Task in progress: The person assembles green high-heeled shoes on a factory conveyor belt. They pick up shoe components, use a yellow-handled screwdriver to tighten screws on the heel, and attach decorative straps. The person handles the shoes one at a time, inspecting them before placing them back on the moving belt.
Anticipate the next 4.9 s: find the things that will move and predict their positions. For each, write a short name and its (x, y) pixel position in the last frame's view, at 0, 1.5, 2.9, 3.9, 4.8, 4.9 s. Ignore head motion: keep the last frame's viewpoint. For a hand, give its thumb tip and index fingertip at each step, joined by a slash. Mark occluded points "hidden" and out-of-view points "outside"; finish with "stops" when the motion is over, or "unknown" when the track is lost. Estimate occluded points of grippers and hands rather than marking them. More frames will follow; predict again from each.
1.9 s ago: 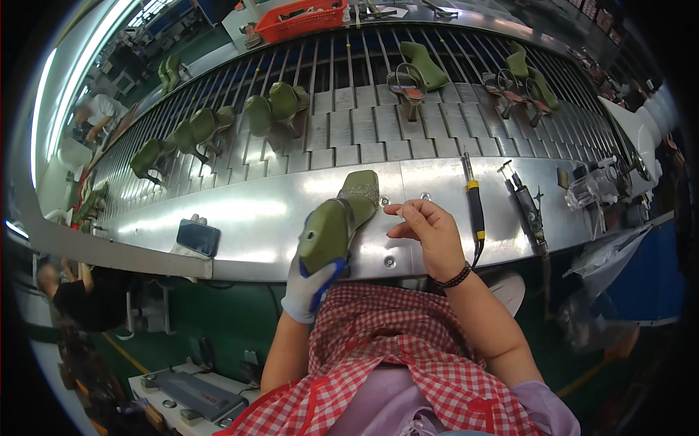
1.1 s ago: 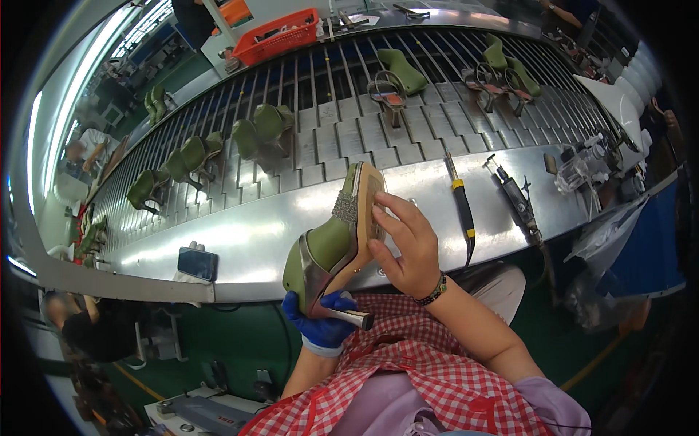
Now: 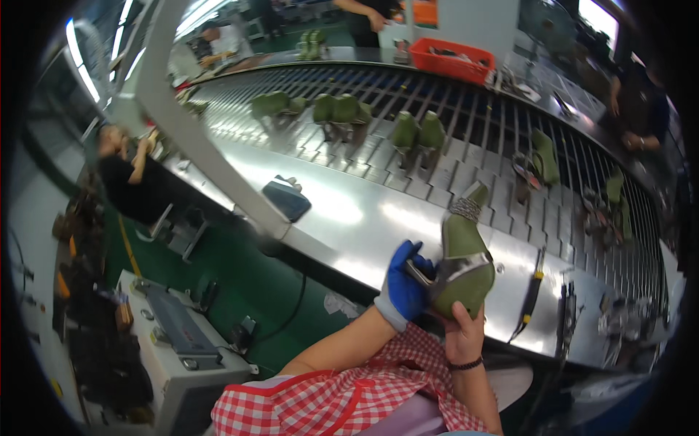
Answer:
green plastic shoe last: (464, 259) (464, 266) (447, 288) (509, 266) (584, 202) (584, 202)
metallic high-heeled sandal with rhinestone strap: (450, 253) (456, 248) (452, 257) (416, 227) (396, 227) (407, 223)
left hand: (407, 246)/(420, 247) (409, 222)/(403, 251) (412, 230)/(392, 253) (377, 233)/(390, 224) (362, 244)/(366, 238) (382, 234)/(388, 235)
right hand: (457, 304)/(468, 282) (448, 316)/(463, 292) (427, 333)/(422, 305) (502, 304)/(487, 283) (549, 246)/(562, 231) (523, 276)/(535, 256)

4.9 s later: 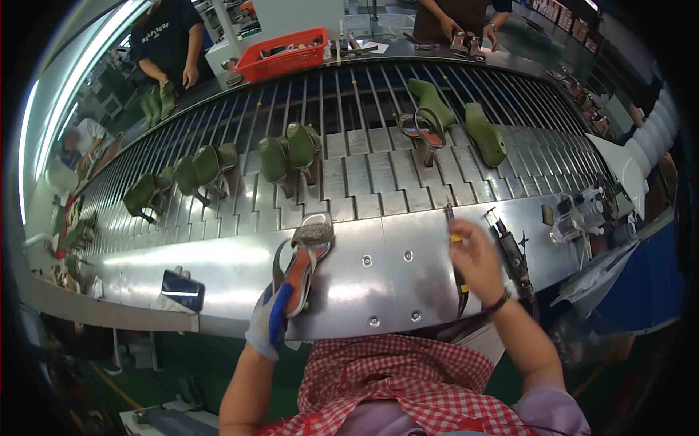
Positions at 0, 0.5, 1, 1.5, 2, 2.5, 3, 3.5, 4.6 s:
metallic high-heeled sandal with rhinestone strap: (303, 266) (382, 142) stops
green plastic shoe last: (301, 144) (301, 144) (299, 136) (286, 259) (315, 362) (311, 371) (276, 331) (298, 347) (320, 357)
metallic high-heeled sandal with rhinestone strap: (310, 162) (310, 162) (312, 145) (309, 258) (324, 330) (321, 339) (295, 333) (321, 353) (304, 336)
left hand: (287, 284)/(296, 277) (316, 162)/(306, 160) (310, 146)/(293, 146) (285, 279)/(283, 250) (324, 356)/(313, 312) (321, 358)/(311, 314) (266, 328)/(277, 300) (254, 349)/(298, 335) (309, 361)/(288, 319)
right hand: (452, 250)/(455, 224) (397, 294)/(391, 291) (393, 299)/(388, 300) (392, 295)/(384, 295) (357, 335)/(348, 324) (350, 343)/(353, 337) (389, 306)/(387, 304) (378, 305)/(392, 279) (349, 355)/(347, 315)

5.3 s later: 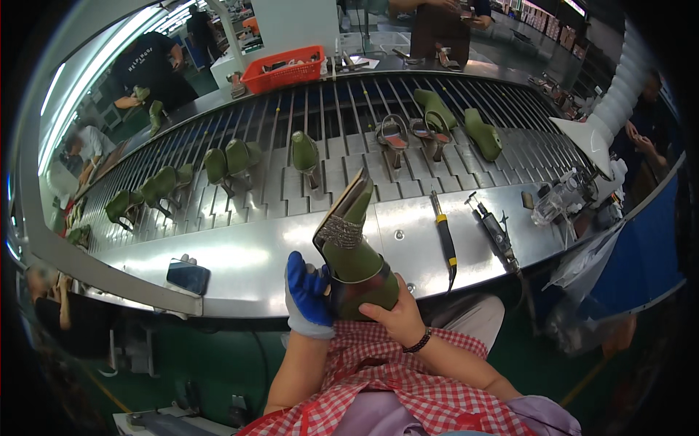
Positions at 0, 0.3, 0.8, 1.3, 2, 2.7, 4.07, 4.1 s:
green plastic shoe last: (358, 262) (359, 271) (363, 276) (353, 280) (352, 273) (380, 189) (352, 115) (352, 115)
metallic high-heeled sandal with rhinestone strap: (340, 245) (345, 244) (349, 248) (328, 263) (329, 244) (301, 258) (316, 261) (317, 261)
yellow and black handled tool: (444, 237) (444, 237) (444, 237) (444, 237) (444, 237) (444, 237) (465, 260) (459, 269)
left hand: (294, 258)/(300, 280) (292, 256)/(295, 279) (303, 262)/(302, 273) (295, 260)/(301, 273) (300, 247)/(293, 268) (260, 264)/(259, 270) (311, 285)/(326, 257) (313, 285)/(328, 258)
right hand: (362, 308)/(370, 280) (360, 313)/(369, 284) (366, 323)/(373, 287) (368, 339)/(362, 282) (361, 332)/(343, 315) (384, 211)/(383, 210) (489, 299)/(480, 259) (482, 306)/(475, 268)

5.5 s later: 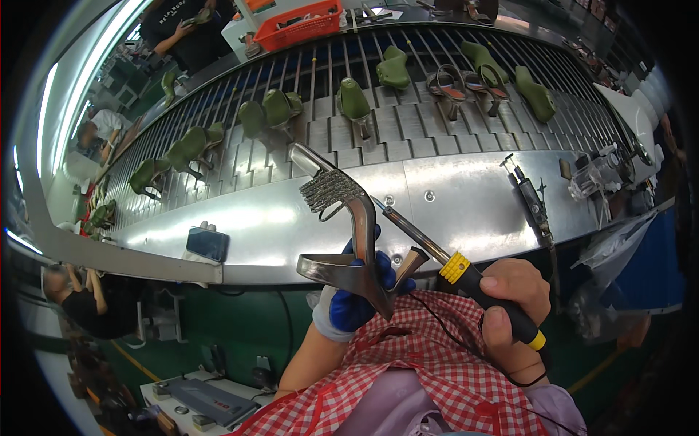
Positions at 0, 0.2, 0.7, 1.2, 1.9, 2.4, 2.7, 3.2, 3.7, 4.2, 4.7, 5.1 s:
metallic high-heeled sandal with rhinestone strap: (352, 227) (350, 229) (321, 228) (383, 255) (336, 214) (355, 194) (394, 115) (411, 104) (411, 104) (409, 104) (367, 88) (384, 90)
green plastic shoe last: (353, 99) (353, 99) (353, 99) (353, 99) (353, 99) (353, 99) (353, 99) (357, 96) (312, 129) (277, 210) (286, 215) (307, 240)
metallic high-heeled sandal with rhinestone strap: (362, 121) (362, 121) (362, 121) (362, 121) (362, 121) (362, 121) (362, 121) (362, 119) (330, 145) (298, 221) (316, 206) (332, 216)
yellow and black handled tool: (470, 279) (459, 279) (425, 328) (495, 213) (459, 210) (441, 212) stops
left hand: (344, 258)/(369, 227) (348, 262)/(369, 232) (318, 254)/(341, 222) (352, 274)/(353, 255) (333, 236)/(334, 217) (340, 216)/(346, 201) (376, 118)/(389, 122) (374, 109)/(344, 103) (290, 151)/(305, 143) (255, 241)/(273, 224) (285, 253)/(278, 227) (313, 281)/(299, 237)
right hand: (483, 310)/(487, 279) (476, 310)/(479, 280) (448, 351)/(444, 335) (466, 264)/(483, 231) (468, 234)/(454, 217) (469, 223)/(467, 199) (470, 218)/(471, 203) (473, 220)/(473, 213) (473, 216)/(473, 211) (421, 130)/(419, 106) (380, 123)/(374, 98) (335, 239)/(322, 221)

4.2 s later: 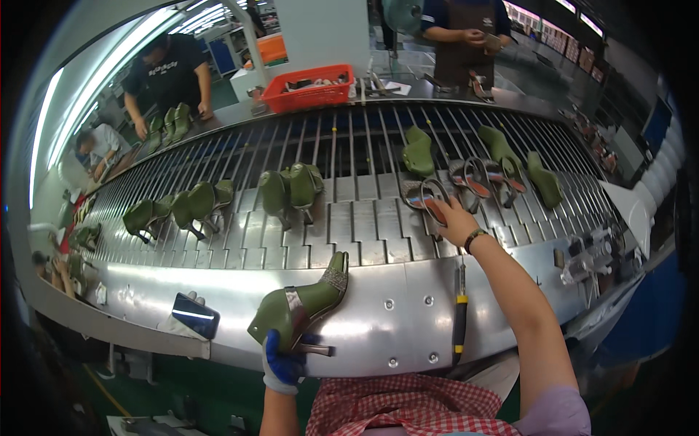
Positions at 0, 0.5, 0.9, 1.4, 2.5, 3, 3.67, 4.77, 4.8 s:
metallic high-heeled sandal with rhinestone strap: (428, 203) (402, 185) (414, 180) stops
green plastic shoe last: (297, 306) (311, 317) (338, 348) (350, 367) (354, 371) (352, 371) (344, 368) (326, 358) (327, 357)
metallic high-heeled sandal with rhinestone strap: (312, 314) (335, 305) (355, 321) (365, 338) (364, 337) (362, 335) (354, 335) (349, 363) (350, 362)
left hand: (270, 333)/(288, 315) (305, 351)/(294, 320) (335, 380)/(323, 340) (358, 392)/(349, 348) (356, 394)/(350, 357) (351, 396)/(348, 357) (343, 392)/(335, 352) (276, 381)/(318, 368) (275, 381)/(315, 366)
right hand: (438, 230)/(437, 205) (403, 224)/(400, 198) (369, 352)/(358, 335) (384, 367)/(380, 358) (382, 372)/(387, 364) (377, 375)/(386, 371) (380, 379)/(387, 372) (380, 370)/(405, 334) (380, 370)/(404, 333)

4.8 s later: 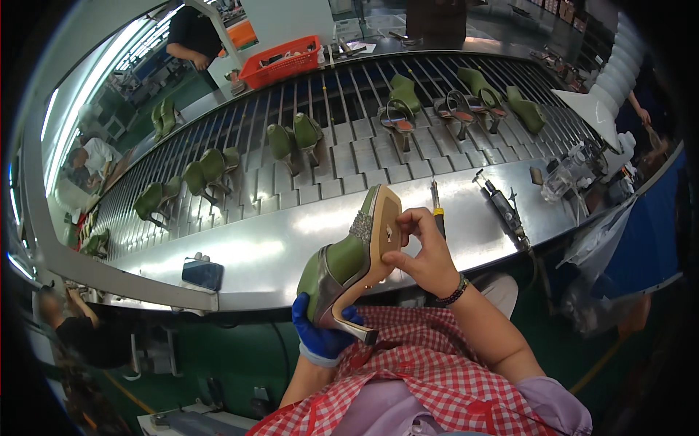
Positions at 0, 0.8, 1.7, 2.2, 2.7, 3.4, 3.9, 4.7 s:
green plastic shoe last: (339, 262) (343, 259) (341, 258) (346, 253) (345, 257) (337, 244) (343, 298) (348, 96)
metallic high-heeled sandal with rhinestone strap: (360, 269) (328, 248) (317, 235) (321, 231) (314, 230) (315, 214) (239, 156) (306, 230)
left hand: (295, 298)/(330, 278) (296, 274)/(301, 266) (267, 244)/(277, 277) (268, 242)/(278, 274) (268, 251)/(279, 256) (274, 216)/(277, 237) (216, 177)/(224, 178) (277, 249)/(282, 258)
right hand: (385, 251)/(400, 219) (356, 278)/(355, 269) (352, 299)/(360, 270) (360, 301)/(365, 268) (362, 324)/(341, 287) (341, 314)/(330, 305) (370, 342)/(346, 326) (358, 179)/(356, 158)

